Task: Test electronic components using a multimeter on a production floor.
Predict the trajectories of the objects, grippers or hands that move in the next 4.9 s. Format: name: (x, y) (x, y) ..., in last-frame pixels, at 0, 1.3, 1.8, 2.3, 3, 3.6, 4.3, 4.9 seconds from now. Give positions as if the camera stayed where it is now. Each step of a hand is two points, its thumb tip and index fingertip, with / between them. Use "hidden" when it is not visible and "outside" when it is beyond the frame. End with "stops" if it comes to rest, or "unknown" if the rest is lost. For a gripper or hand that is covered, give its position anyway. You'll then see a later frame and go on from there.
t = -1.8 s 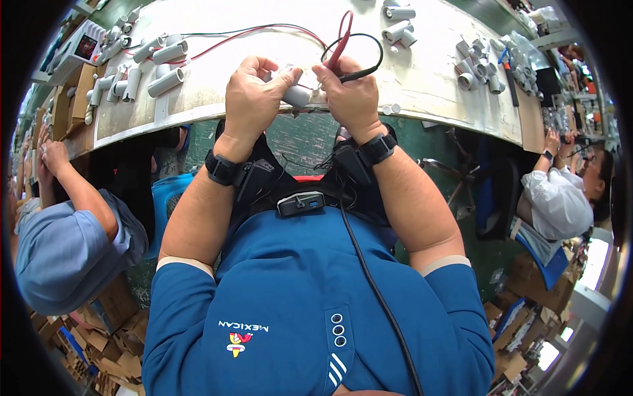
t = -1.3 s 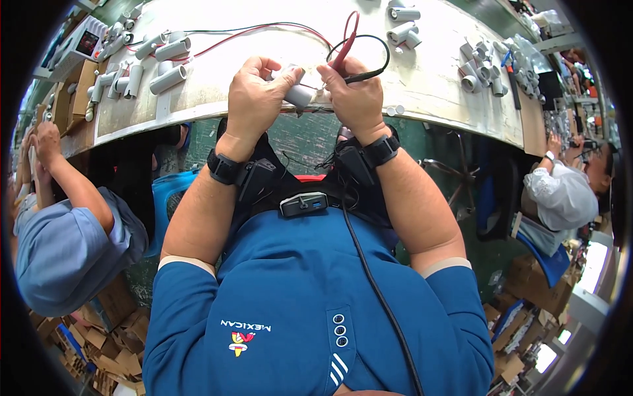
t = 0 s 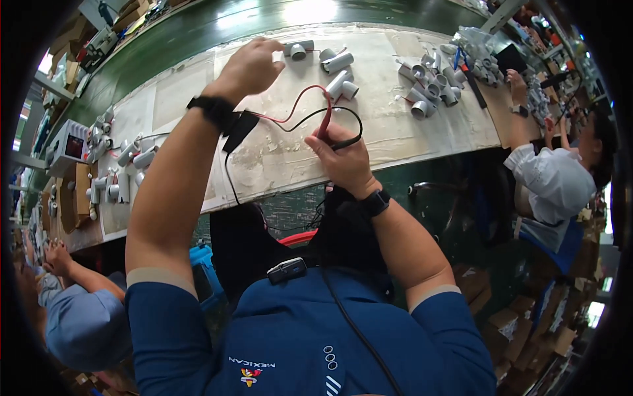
red and black test probes: (329, 136) (268, 159) (262, 159) (258, 162) (261, 160) (261, 160) (265, 158) (322, 144)
gray T-shaped component: (296, 49) (248, 216) (247, 215) (243, 213) (244, 211) (243, 211) (234, 213) hidden
left hand: (277, 64)/(279, 48) (228, 204)/(251, 200) (226, 203)/(248, 199) (222, 202)/(243, 198) (224, 202)/(244, 199) (223, 201)/(245, 199) (223, 206)/(230, 196) (292, 79)/(290, 59)
right hand: (308, 140)/(313, 140) (249, 165)/(253, 166) (243, 172)/(249, 169) (241, 176)/(248, 171) (243, 173)/(249, 169) (245, 173)/(250, 168) (250, 165)/(254, 166) (301, 153)/(306, 151)

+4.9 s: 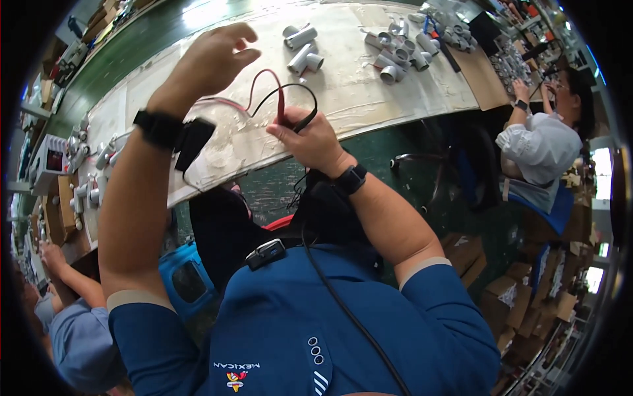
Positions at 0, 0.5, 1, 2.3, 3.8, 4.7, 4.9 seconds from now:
red and black test probes: (288, 119) (307, 117) (300, 105) (256, 125) (262, 123) (278, 112) (303, 99)
gray T-shaped component: (305, 60) (311, 56) (204, 108) (213, 144) (217, 140) (127, 153) (111, 157)
left hand: (251, 58)/(248, 40) (307, 70)/(313, 49) (220, 111)/(212, 99) (233, 146)/(214, 142) (234, 147)/(216, 141) (139, 155)/(127, 148) (122, 157)/(108, 151)
right hand: (267, 130)/(273, 128) (291, 132)/(294, 137) (277, 115)/(276, 123) (234, 131)/(243, 131) (244, 128)/(249, 129) (258, 112)/(260, 117) (282, 100)/(283, 106)

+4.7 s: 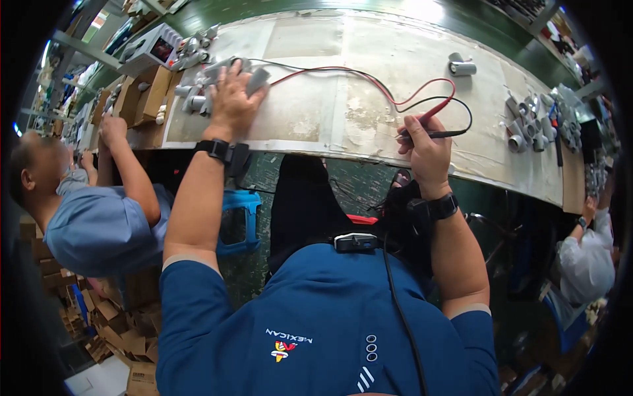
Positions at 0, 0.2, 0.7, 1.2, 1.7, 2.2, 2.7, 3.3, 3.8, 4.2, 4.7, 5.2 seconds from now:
red and black test probes: (426, 126) (449, 126) (447, 138) (447, 138) (400, 127) (374, 125) (368, 123) (374, 130) (375, 131) (375, 132) (373, 132) (387, 124)
gray T-shaped component: (254, 80) (231, 76) hidden hidden hidden hidden hidden hidden hidden hidden hidden hidden
gray T-shaped component: (461, 66) (461, 66) (461, 66) (425, 49) (353, 171) (346, 172) (343, 170) (349, 171) (350, 172) (350, 171) (349, 171) (275, 122)
left hand: (265, 88)/(254, 76) (243, 82)/(229, 69) (451, 63)/(446, 44) (423, 66)/(416, 48) (357, 183)/(358, 150) (355, 183)/(353, 152) (353, 183)/(353, 151) (359, 185)/(359, 152) (359, 186)/(358, 152) (359, 186)/(359, 153) (358, 185)/(357, 152) (280, 137)/(277, 107)
right hand: (411, 115)/(408, 121) (433, 117)/(430, 122) (430, 135)/(434, 138) (429, 134)/(432, 136) (381, 125)/(382, 127) (355, 128)/(359, 128) (349, 131)/(355, 129) (356, 133)/(361, 131) (356, 133)/(361, 132) (356, 133)/(361, 132) (354, 134)/(360, 133) (367, 128)/(371, 128)

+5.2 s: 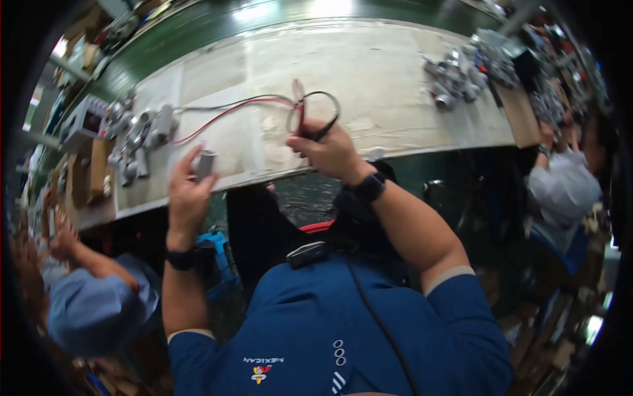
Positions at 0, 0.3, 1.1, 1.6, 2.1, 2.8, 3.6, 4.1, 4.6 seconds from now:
red and black test probes: (307, 131) (356, 123) (335, 118) (322, 115) (260, 145) hidden hidden (311, 120) (301, 124)
gray T-shaped component: (204, 164) (183, 145) hidden hidden hidden hidden hidden hidden hidden
bunch of gray components: (453, 78) (453, 78) (455, 85) (414, 77) (292, 72) stops
gray T-shaped component: hidden hidden hidden hidden (460, 93) (460, 93) (437, 84) hidden hidden
gray T-shaped component: hidden hidden hidden (432, 54) (432, 54) (429, 50) (425, 45) (335, 38) hidden
left hand: (214, 176)/(203, 148) (186, 148)/(180, 122) (435, 110)/(471, 104) (405, 96)/(428, 81) (292, 97)/(312, 68) (468, 96)/(479, 72) (445, 100)/(454, 76) (373, 86)/(376, 50) (324, 52)/(307, 23)
right hand: (289, 142)/(292, 140) (334, 131)/(338, 134) (327, 130)/(324, 123) (320, 139)/(320, 134) (292, 164)/(291, 163) (341, 147)/(342, 146) (336, 148)/(341, 144) (312, 148)/(326, 150) (301, 147)/(315, 149)

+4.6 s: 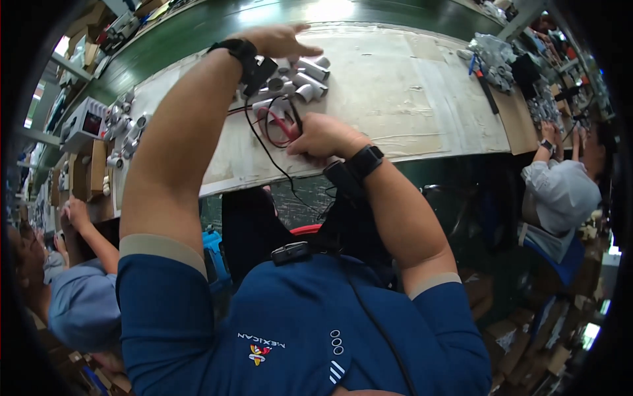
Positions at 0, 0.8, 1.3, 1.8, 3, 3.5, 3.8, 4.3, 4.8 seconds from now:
red and black test probes: (292, 131) (315, 126) (319, 123) (272, 145) (270, 155) (271, 156) (273, 158) (272, 154) (319, 134)
gray T-shaped component: hidden (227, 82) (232, 147) (257, 204) (261, 206) (260, 207) (261, 206) (261, 202) (151, 166)
left hand: (317, 60)/(302, 30) (248, 93)/(220, 77) (235, 163)/(226, 130) (261, 221)/(262, 183) (263, 221)/(265, 185) (263, 223)/(264, 187) (264, 222)/(265, 186) (264, 219)/(264, 185) (156, 172)/(149, 147)
right hand: (291, 154)/(305, 155) (299, 139)/(304, 143) (299, 132)/(301, 138) (255, 149)/(258, 150) (254, 165)/(259, 162) (256, 167)/(262, 166) (256, 168)/(260, 166) (256, 163)/(260, 163) (297, 137)/(299, 139)

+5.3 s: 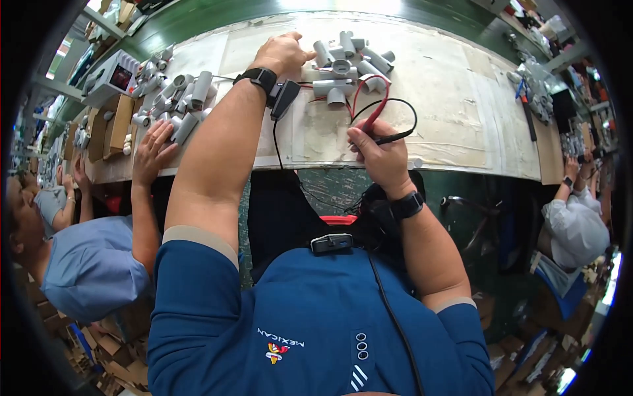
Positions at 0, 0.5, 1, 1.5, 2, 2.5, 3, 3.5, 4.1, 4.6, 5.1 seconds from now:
red and black test probes: (372, 131) (375, 129) (363, 117) (346, 119) (346, 125) (341, 122) (344, 129) (348, 124) (389, 127) (384, 124) (432, 132)
gray T-shaped component: (295, 54) (279, 102) (303, 159) (312, 167) (316, 171) (314, 170) (318, 174) (320, 174) (141, 123) (145, 102) hidden
left hand: (301, 58)/(299, 37) (273, 91)/(281, 73) (294, 126)/(312, 131) (306, 133)/(322, 137) (310, 137)/(327, 142) (309, 136)/(324, 142) (312, 141)/(327, 146) (310, 137)/(325, 142) (139, 116)/(142, 117) (154, 96)/(144, 96) (293, 126)/(290, 96)
right hand: (351, 131)/(353, 132) (353, 127)/(354, 129) (341, 114)/(339, 114) (323, 118)/(325, 113) (321, 126)/(326, 122) (318, 126)/(324, 122) (323, 131)/(326, 128) (329, 124)/(330, 123) (371, 125)/(370, 129) (365, 125)/(366, 130) (419, 134)/(422, 141)

